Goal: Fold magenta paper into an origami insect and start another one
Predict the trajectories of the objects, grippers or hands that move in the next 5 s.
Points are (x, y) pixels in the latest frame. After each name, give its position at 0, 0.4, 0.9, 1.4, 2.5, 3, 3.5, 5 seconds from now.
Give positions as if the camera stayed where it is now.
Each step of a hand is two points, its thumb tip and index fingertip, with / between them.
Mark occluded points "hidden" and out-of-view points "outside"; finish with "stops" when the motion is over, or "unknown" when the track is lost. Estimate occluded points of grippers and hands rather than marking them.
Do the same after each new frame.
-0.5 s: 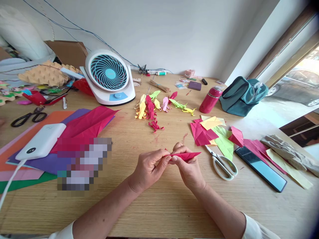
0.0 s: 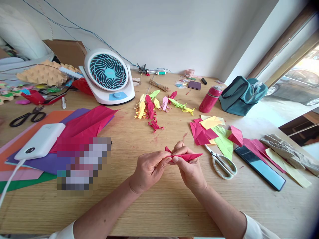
folded magenta paper triangle: (182, 157) (183, 155) (185, 155) (185, 156) (178, 153) (175, 152) (171, 155) (167, 162)
left hand: (169, 158)/(173, 159) (168, 155)/(173, 156) (169, 155)/(173, 158) (170, 155)/(171, 157) (167, 151)/(166, 156) (166, 147)/(165, 153) (166, 149)/(165, 156) (165, 152)/(161, 158)
right hand: (172, 157)/(175, 159) (172, 154)/(174, 156) (173, 154)/(175, 157) (172, 154)/(174, 157) (190, 145)/(177, 141) (176, 150)/(175, 154) (170, 152)/(171, 157) (182, 143)/(174, 150)

